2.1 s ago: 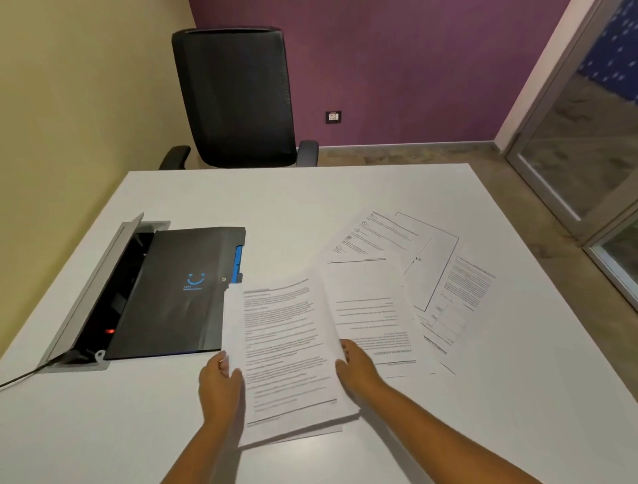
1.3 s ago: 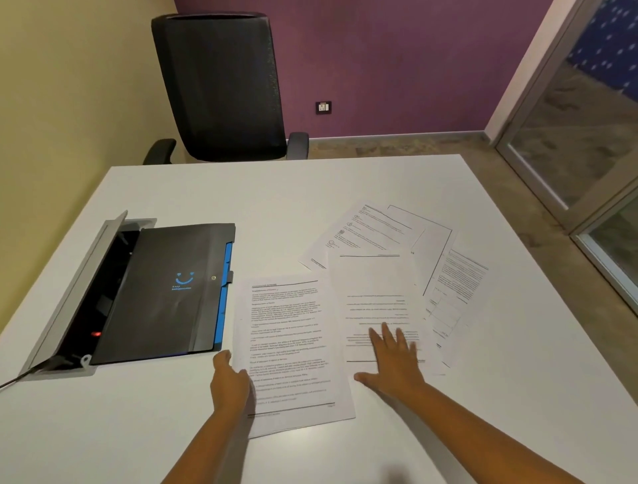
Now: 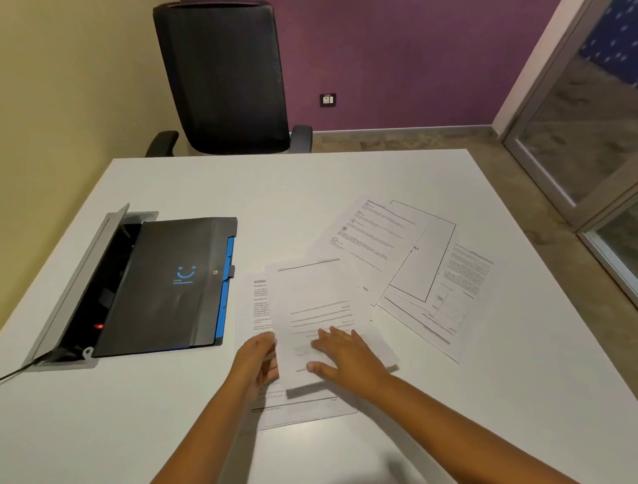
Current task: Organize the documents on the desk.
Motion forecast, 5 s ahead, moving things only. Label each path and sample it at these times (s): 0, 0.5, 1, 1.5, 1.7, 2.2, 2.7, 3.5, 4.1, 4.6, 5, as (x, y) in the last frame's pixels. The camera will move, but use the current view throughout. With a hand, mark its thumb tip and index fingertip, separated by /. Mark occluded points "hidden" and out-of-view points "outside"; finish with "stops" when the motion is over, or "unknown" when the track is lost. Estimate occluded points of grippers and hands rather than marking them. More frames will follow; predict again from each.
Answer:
papers with a few lines of text: (319, 321) (318, 316) (308, 315) (311, 315) (309, 317) (310, 320) (307, 326) hidden hidden hidden hidden
papers with icons and text: (368, 245) (368, 245) (372, 241) (376, 246) (376, 248) (408, 268) (423, 273) (318, 324) (322, 274) (322, 299) (319, 308)
left hand: (273, 336)/(284, 344) (286, 351)/(287, 356) (269, 353)/(272, 357) (269, 355)/(271, 358) (269, 355)/(271, 358) (269, 354)/(271, 358) (266, 355)/(269, 353) (292, 349)/(286, 340) (280, 307)/(282, 295) (287, 298)/(283, 286) (283, 314)/(278, 307)
right hand: (309, 362)/(310, 338) (379, 311)/(373, 287) (373, 328)/(385, 291) (388, 319)/(385, 310) (399, 322)/(397, 324) (431, 319)/(434, 324) (451, 320)/(448, 322) (379, 346)/(380, 333) (368, 296)/(370, 272) (354, 300)/(363, 286) (365, 314)/(364, 302)

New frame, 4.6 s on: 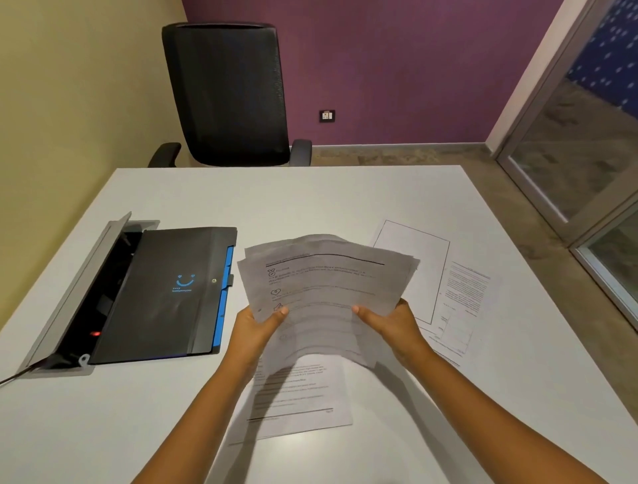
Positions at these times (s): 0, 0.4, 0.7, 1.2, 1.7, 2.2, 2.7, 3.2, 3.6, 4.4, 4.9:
papers with icons and text: (322, 299) (318, 310) (307, 333) (286, 352) (285, 348) (277, 345) stops
papers with bordered chapter title page: (421, 264) (421, 264) (421, 264) (421, 264) (421, 264) (421, 264) (388, 265) (387, 274) (327, 326) (352, 370) (362, 309)
paper with text and a table: (460, 310) (460, 310) (460, 310) (460, 310) (460, 310) (460, 310) (449, 308) (446, 303) (396, 329) (398, 340) (409, 282)
left hand: (285, 306)/(282, 294) (281, 322)/(275, 315) (268, 336)/(259, 331) (246, 361)/(241, 359) (239, 368)/(238, 367) (247, 357)/(241, 346) (262, 353)/(266, 348) (264, 357)/(267, 355) (279, 332)/(297, 342) (311, 388)/(309, 379) (318, 330)/(317, 315)
right hand: (351, 309)/(360, 295) (362, 323)/(361, 312) (356, 345)/(351, 327) (331, 350)/(329, 339) (332, 360)/(337, 354) (362, 345)/(383, 308) (387, 341)/(399, 319) (419, 333)/(411, 317) (395, 391)/(370, 359) (391, 361)/(406, 359) (403, 328)/(403, 322)

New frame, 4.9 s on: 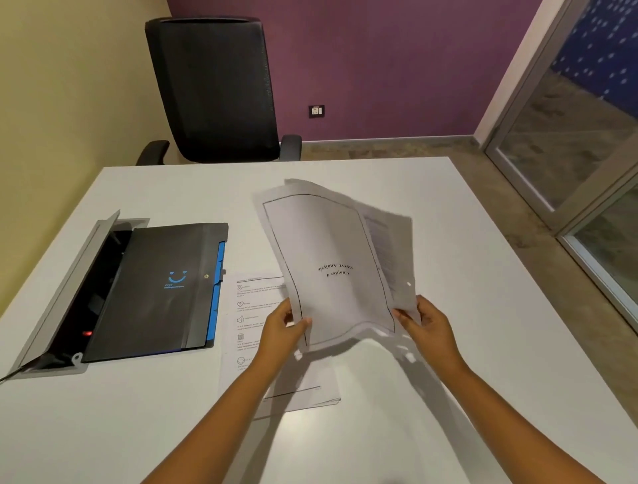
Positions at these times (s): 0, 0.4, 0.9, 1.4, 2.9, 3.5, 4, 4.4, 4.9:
papers with bordered chapter title page: (334, 271) (349, 285) (370, 303) (367, 294) (360, 284) (336, 254) (294, 321) (283, 337) (281, 339)

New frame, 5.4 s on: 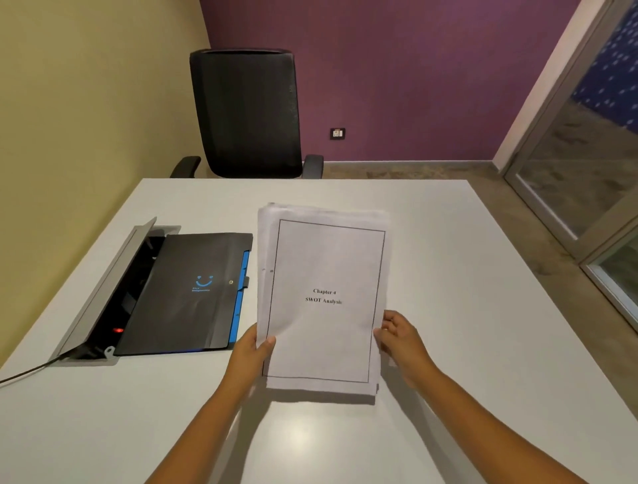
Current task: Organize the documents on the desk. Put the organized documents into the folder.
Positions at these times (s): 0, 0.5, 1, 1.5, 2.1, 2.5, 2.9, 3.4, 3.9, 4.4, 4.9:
black expanding folder with blue dividers: (188, 292) (188, 292) (188, 292) (188, 292) (188, 292) (188, 292) (188, 292) (188, 292) (191, 291) (214, 295) (259, 310)
papers with bordered chapter title page: (324, 301) (337, 299) (340, 300) (338, 296) (358, 289) (429, 303) (434, 307) stops
left hand: (273, 336)/(270, 321) (310, 299)/(307, 276) (307, 303)/(301, 282) (305, 332)/(298, 321) (308, 325)/(304, 324) (308, 340)/(309, 331) (307, 344)/(307, 334) (270, 326)/(276, 323) (237, 326)/(213, 313) (258, 344)/(241, 320) (305, 363)/(284, 333)
right hand: (376, 336)/(370, 321) (370, 294)/(371, 277) (371, 295)/(370, 278) (360, 332)/(366, 320) (383, 347)/(380, 335) (454, 358)/(454, 349) (471, 356)/(484, 348) (427, 357)/(436, 329) stops

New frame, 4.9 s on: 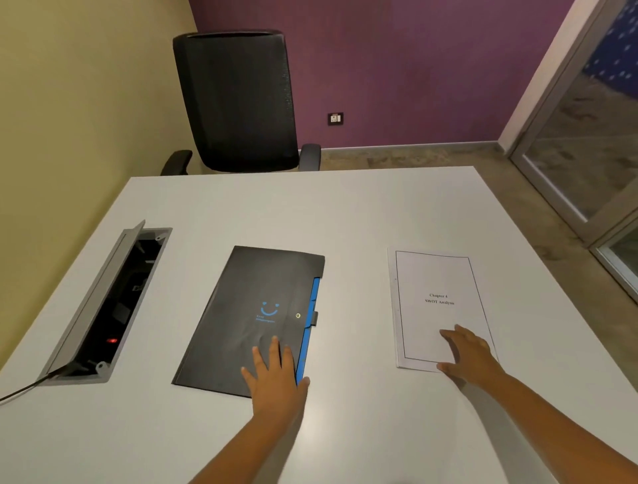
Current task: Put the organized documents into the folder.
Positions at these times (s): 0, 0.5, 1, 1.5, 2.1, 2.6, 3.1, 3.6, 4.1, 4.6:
black expanding folder with blue dividers: (255, 319) (242, 310) (251, 305) (295, 301) (292, 302) (319, 304) (326, 300) stops
left hand: (306, 374)/(283, 342) (270, 360)/(260, 324) (264, 324)/(266, 305) (280, 309)/(286, 294) (290, 308)/(293, 313) (310, 305)/(307, 323) (320, 304)/(316, 320) (318, 302)/(316, 320) (320, 304)/(318, 321) (321, 308)/(317, 324)
right hand: (436, 366)/(442, 332) (436, 365)/(443, 331) (377, 341)/(383, 308) (332, 330)/(312, 299) (335, 338)/(318, 308) (385, 334)/(363, 302) (463, 345)/(503, 354) (469, 348)/(501, 363) (467, 342)/(514, 359) (462, 348)/(508, 360)

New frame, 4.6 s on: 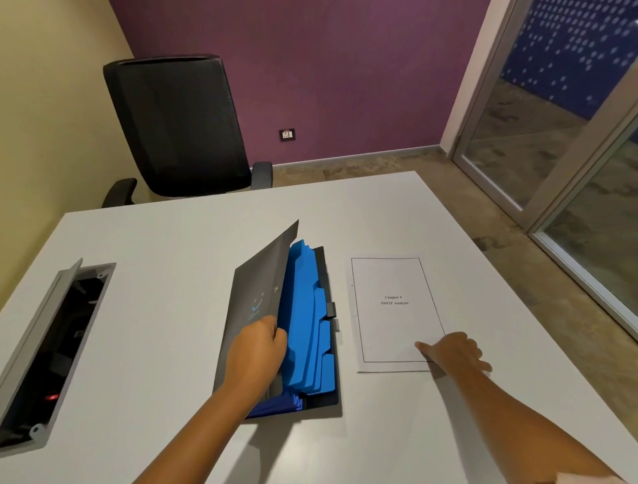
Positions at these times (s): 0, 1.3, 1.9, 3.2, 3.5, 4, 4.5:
black expanding folder with blue dividers: (279, 322) (274, 322) (266, 326) (259, 338) (279, 342) (288, 353) (309, 358)
papers with bordered chapter title page: (396, 306) (407, 298) (358, 289) (320, 303) (318, 307) (329, 326) (337, 364)
left hand: (273, 327)/(270, 345) (274, 323)/(272, 339) (275, 320)/(274, 334) (284, 325)/(285, 342) (305, 334)/(305, 351) (313, 345)/(313, 361) (325, 357)/(329, 363)
right hand: (419, 344)/(460, 349) (453, 332)/(448, 315) (420, 321)/(424, 294) (363, 331)/(363, 301) (329, 347)/(330, 319) (324, 341)/(332, 332) (322, 327)/(319, 323)

